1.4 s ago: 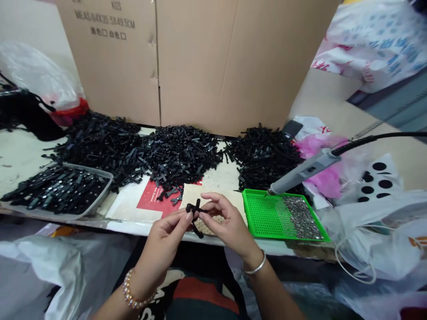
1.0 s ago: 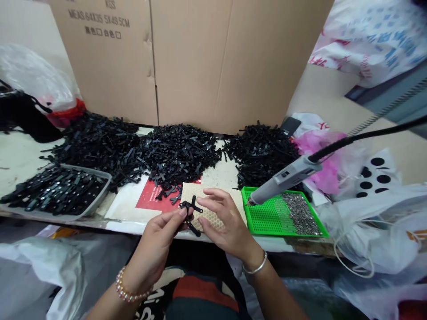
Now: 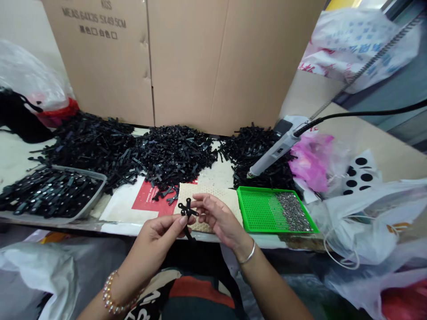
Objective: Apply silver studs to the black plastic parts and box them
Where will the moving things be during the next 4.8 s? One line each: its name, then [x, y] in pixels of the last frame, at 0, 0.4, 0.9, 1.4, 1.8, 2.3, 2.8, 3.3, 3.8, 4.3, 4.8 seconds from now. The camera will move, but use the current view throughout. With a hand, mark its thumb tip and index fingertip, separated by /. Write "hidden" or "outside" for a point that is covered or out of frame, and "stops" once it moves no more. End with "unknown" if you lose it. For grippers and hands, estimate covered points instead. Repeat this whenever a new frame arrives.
long black plastic arm piece: [187, 228] [189, 227] [196, 238] [195, 230] [195, 228] [194, 226] [187, 218] [191, 216] [203, 205] [233, 200] [233, 203]
small black plastic cross piece: [188, 208] [196, 201] [195, 205] [196, 204] [197, 201] [197, 200] [191, 207] [195, 216] [206, 204] [236, 200] [236, 203]
gray electric screwdriver: [275, 154] [275, 154] [275, 154] [275, 154] [275, 154] [275, 154] [275, 154] [275, 154] [275, 154] [313, 163] [336, 209]
left hand: [190, 219]/[196, 226] [193, 219]/[196, 226] [199, 222]/[204, 233] [201, 219]/[202, 228] [201, 217]/[203, 222] [199, 215]/[200, 217] [190, 208]/[184, 203] [189, 214]/[193, 211] [206, 206]/[206, 203] [241, 202]/[236, 202] [238, 205]/[236, 203]
right hand: [201, 203]/[192, 198] [199, 205]/[195, 194] [198, 206]/[195, 193] [197, 208]/[195, 194] [198, 207]/[196, 191] [197, 206]/[197, 191] [190, 218]/[192, 205] [196, 229]/[196, 212] [236, 203]/[249, 185] [283, 170]/[286, 158] [304, 203]/[301, 201]

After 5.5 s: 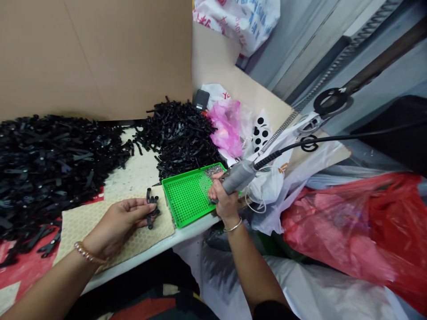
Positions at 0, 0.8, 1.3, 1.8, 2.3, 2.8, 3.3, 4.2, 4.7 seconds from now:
gray electric screwdriver: [233, 180] [164, 155] [160, 158] [159, 159] [150, 163] [169, 166] [239, 182] [218, 155] [215, 155]
right hand: [214, 181]/[215, 179] [158, 153]/[158, 151] [155, 158]/[156, 156] [154, 161]/[155, 157] [144, 166]/[149, 165] [161, 168]/[162, 159] [220, 179]/[220, 174] [202, 154]/[202, 151] [200, 155]/[200, 153]

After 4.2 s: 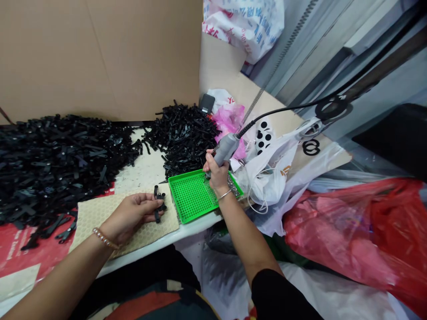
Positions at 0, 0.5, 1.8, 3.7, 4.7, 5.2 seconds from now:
gray electric screwdriver: [223, 155] [221, 154] [187, 168] [171, 177] [223, 156] [232, 156]
right hand: [207, 154]/[207, 151] [205, 155]/[206, 153] [165, 173]/[166, 168] [145, 190]/[147, 183] [209, 156]/[209, 154] [214, 153]/[214, 147]

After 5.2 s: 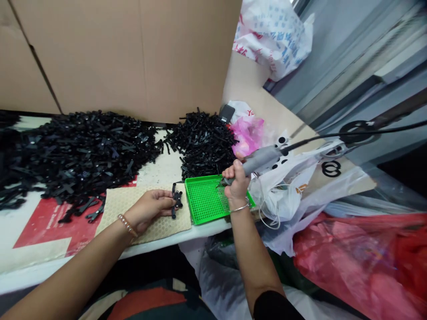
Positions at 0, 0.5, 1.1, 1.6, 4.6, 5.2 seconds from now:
gray electric screwdriver: [252, 165] [212, 163] [210, 165] [205, 167] [228, 149] [228, 149]
right hand: [235, 161]/[234, 155] [190, 161]/[189, 159] [188, 165]/[188, 162] [181, 168]/[183, 166] [70, 264]/[72, 240] outside

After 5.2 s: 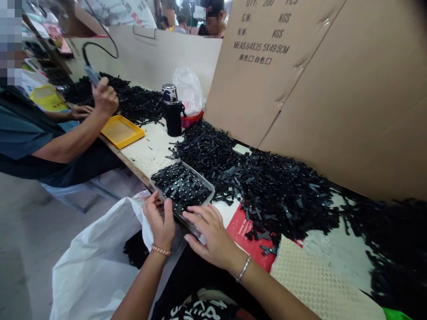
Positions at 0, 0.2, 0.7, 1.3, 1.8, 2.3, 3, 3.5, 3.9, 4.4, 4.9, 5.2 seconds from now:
flat black plastic link piece: hidden hidden hidden hidden hidden hidden [282, 247] [298, 271] [310, 298] [296, 284] [312, 292] [319, 293]
black plastic arm with knobbed end: hidden hidden hidden hidden hidden hidden hidden [346, 291] [340, 300] [355, 296] outside [324, 311]
left hand: [169, 203]/[159, 194] [163, 208]/[156, 201] [166, 207]/[160, 201] [171, 205]/[170, 199] [174, 206]/[173, 201] [226, 198]/[225, 205] [282, 246]/[284, 242] [307, 279]/[301, 273] [316, 311]/[298, 289] [288, 289]/[292, 279] [315, 304]/[308, 285] [326, 312]/[307, 286]
right hand: [189, 237]/[184, 217] [188, 221]/[183, 209] [189, 217]/[186, 213] [190, 218]/[188, 212] [190, 217]/[188, 212] [344, 245]/[342, 226] [363, 240]/[353, 228] [341, 288]/[320, 274] [325, 307]/[312, 298] [351, 299]/[330, 280] outside outside/[313, 305]

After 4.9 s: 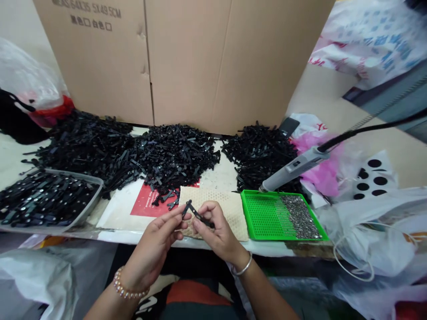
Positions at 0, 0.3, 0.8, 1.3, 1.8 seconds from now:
black plastic arm with knobbed end: [199, 217] [195, 216] [192, 216] stops
right hand: [196, 224]/[196, 216] [191, 224]/[189, 218] [193, 226]/[185, 219] stops

